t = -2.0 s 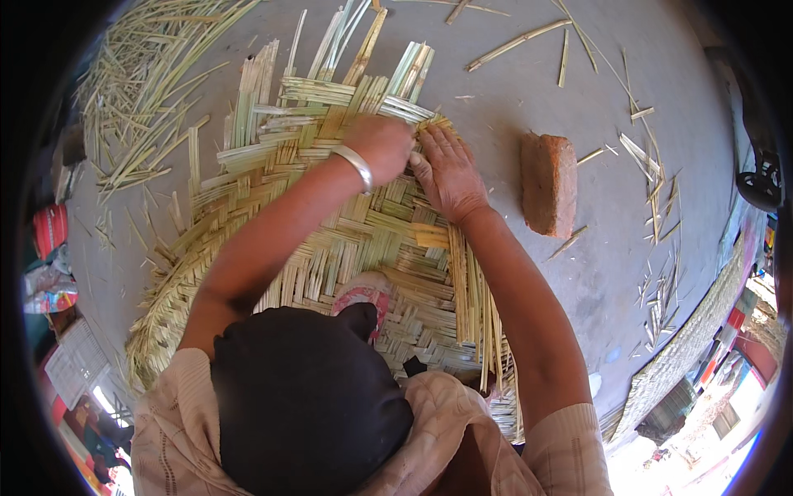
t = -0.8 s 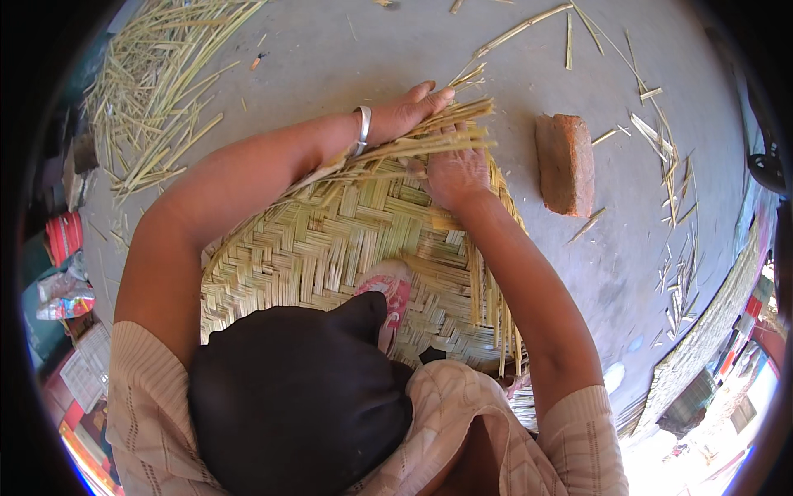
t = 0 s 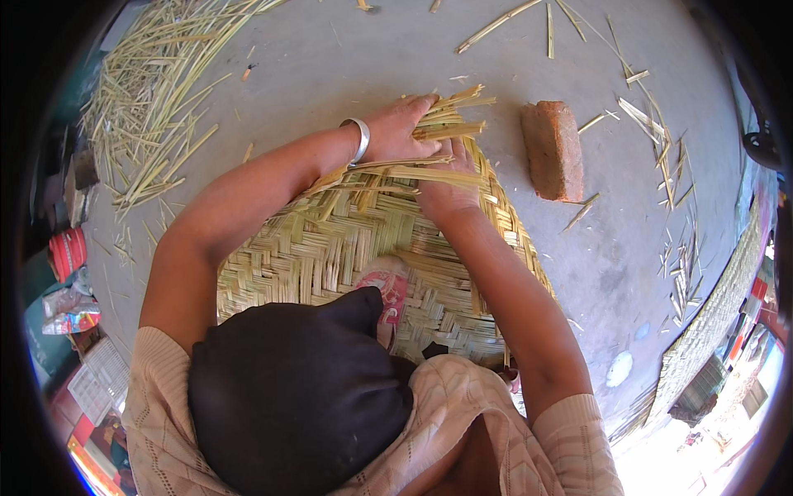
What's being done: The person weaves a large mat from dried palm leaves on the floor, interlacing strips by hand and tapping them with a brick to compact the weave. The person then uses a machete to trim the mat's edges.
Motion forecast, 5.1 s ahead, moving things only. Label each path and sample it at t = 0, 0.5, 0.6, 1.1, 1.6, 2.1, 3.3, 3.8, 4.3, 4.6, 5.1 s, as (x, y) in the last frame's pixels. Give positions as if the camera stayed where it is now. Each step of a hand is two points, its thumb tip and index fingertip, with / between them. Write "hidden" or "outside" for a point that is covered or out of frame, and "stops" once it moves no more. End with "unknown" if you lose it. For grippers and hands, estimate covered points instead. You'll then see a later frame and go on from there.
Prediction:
woven palm leaf mat: (378, 227) (381, 225) (382, 226) (400, 226) (398, 219) (400, 215) (414, 218) (422, 225) (425, 228) (424, 229) (429, 235)
left hand: (440, 153)/(432, 96) (438, 128)/(448, 106) (440, 125)/(449, 107) (443, 113)/(443, 108) (439, 107)/(442, 107) (440, 103)/(442, 102) (445, 105)/(441, 102) (445, 111)/(439, 108) (441, 126)/(442, 111) (440, 130)/(444, 113) (441, 144)/(452, 129)
right hand: (418, 175)/(428, 144) (428, 157)/(431, 136) (430, 155)/(433, 138) (447, 138)/(446, 133) (449, 128)/(448, 119) (454, 125)/(449, 109) (474, 110)/(474, 106) (467, 123)/(476, 119) (467, 118)/(463, 118) (470, 120)/(462, 117) (490, 108)/(480, 106)

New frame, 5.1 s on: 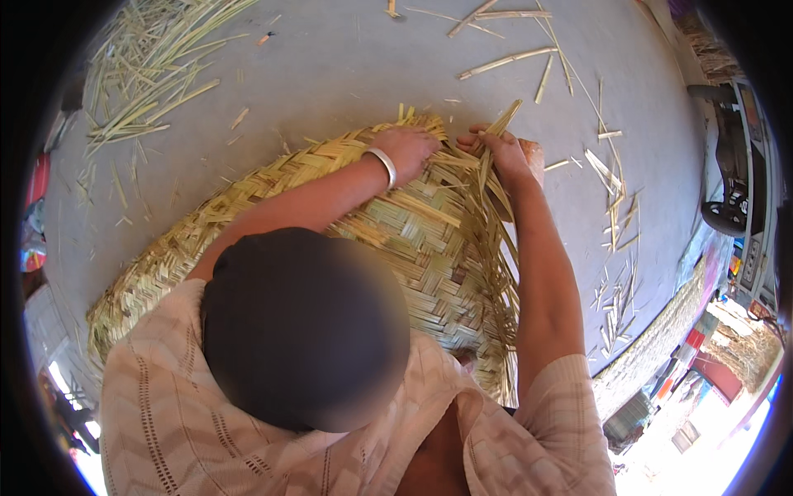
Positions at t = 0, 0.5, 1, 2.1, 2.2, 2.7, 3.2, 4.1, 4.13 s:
woven palm leaf mat: (390, 233) (389, 246) (380, 246) (374, 245) (374, 245) (373, 244) (375, 242) (358, 233) (357, 231)
left hand: (421, 154)/(434, 144) (419, 172)/(429, 155) (418, 184)/(426, 160) (380, 200)/(403, 163) (378, 198)/(403, 167) (391, 205)/(407, 171) (400, 180)/(407, 164) (360, 201)/(380, 145) (361, 204)/(381, 147)
right hand: (473, 134)/(463, 130) (425, 153)/(441, 141) (396, 170)/(428, 133) (410, 158)/(431, 131) (414, 156)/(434, 130) (405, 168)/(430, 128) (430, 157)/(426, 126) (406, 174)/(416, 128) (406, 174)/(415, 129)

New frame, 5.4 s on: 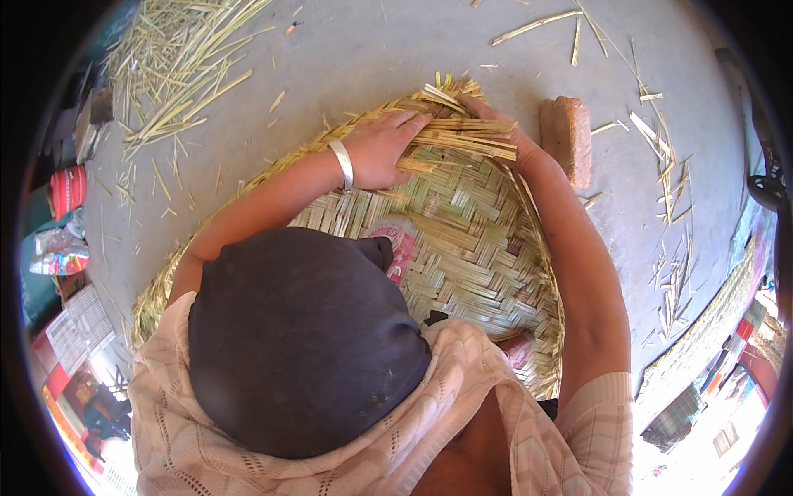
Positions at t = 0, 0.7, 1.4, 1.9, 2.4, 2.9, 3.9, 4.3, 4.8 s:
left hand: (407, 176)/(425, 116) (443, 156)/(446, 115) (430, 104)/(423, 102) (422, 82)/(414, 89) (439, 112)/(436, 104) (421, 166)/(449, 104) (396, 126)/(417, 121) (416, 146)/(435, 120) (417, 151)/(436, 113)
right hand: (452, 136)/(454, 97) (446, 136)/(447, 93) (465, 119)/(454, 93) (464, 121)/(449, 97) (466, 132)/(440, 111) (465, 130)/(448, 114) (449, 146)/(434, 126) (430, 158)/(435, 121) (451, 165)/(451, 131)

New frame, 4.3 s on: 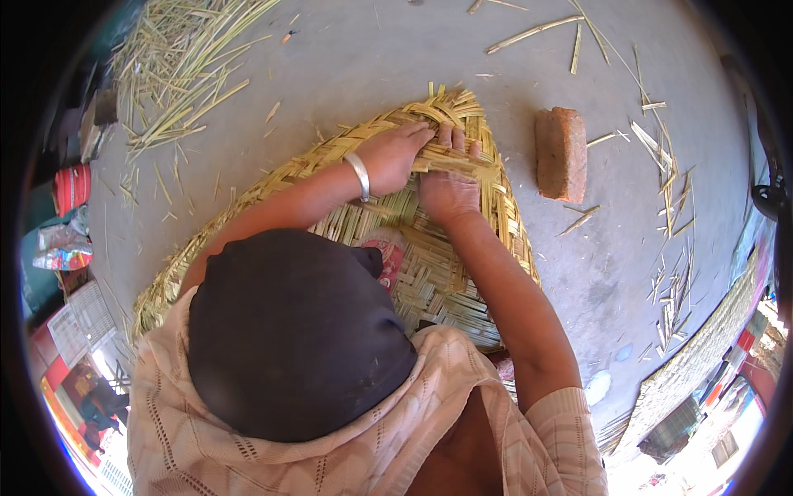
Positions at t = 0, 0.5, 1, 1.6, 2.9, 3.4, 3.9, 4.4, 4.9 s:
left hand: (407, 158)/(428, 131) (408, 163)/(429, 125) (409, 172)/(433, 134) (406, 172)/(434, 135) (410, 175)/(431, 148) (415, 172)/(434, 137) (411, 179)/(433, 142) stops
right hand: (422, 170)/(428, 132) (442, 178)/(443, 143) (441, 198)/(453, 154) (467, 195)/(464, 163) (467, 189)/(458, 144) (476, 190)/(463, 149) (472, 189)/(460, 153) (469, 188)/(459, 151) (465, 190)/(455, 153)

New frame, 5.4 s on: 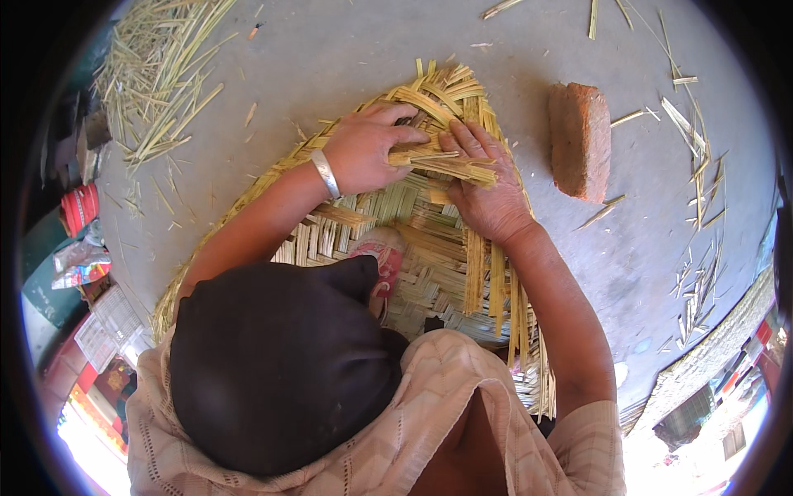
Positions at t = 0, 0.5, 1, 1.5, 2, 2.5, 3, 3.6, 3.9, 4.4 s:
woven palm leaf mat: (390, 211) (383, 212) (385, 219) (393, 226) (399, 223) (405, 219) (399, 220) (395, 227) (389, 220) (390, 220)
left hand: (397, 165)/(421, 131) (408, 141)/(409, 117) (411, 158)/(418, 130) (411, 180)/(440, 137) (411, 163)/(447, 136) (416, 143)/(427, 123) (411, 180)/(438, 171) (410, 172)/(412, 164) (393, 132)/(397, 104) (405, 131)/(409, 95)
right hand: (458, 179)/(446, 133) (450, 177)/(442, 141) (433, 172)/(435, 129) (439, 204)/(470, 172) (472, 199)/(478, 194) (477, 191)/(478, 170) (491, 188)/(482, 151) (444, 197)/(469, 153) (434, 201)/(456, 157) (438, 200)/(454, 158)

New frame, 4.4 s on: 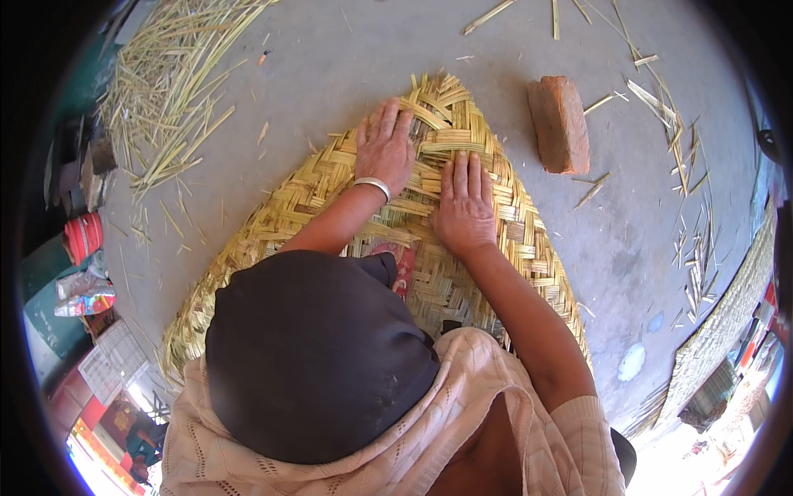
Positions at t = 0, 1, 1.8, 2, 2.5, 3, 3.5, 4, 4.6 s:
left hand: (406, 140)/(407, 108) (408, 147)/(414, 131) (411, 135)/(423, 123) (410, 133)/(421, 123) (425, 114)/(420, 108) (422, 119)/(426, 114) (439, 118)/(422, 108) (443, 116)/(438, 101) (428, 120)/(415, 108)
right hand: (442, 200)/(452, 160) (447, 196)/(463, 155) (452, 196)/(464, 156) (451, 195)/(461, 155) (451, 194)/(463, 154) (459, 193)/(466, 152) stops

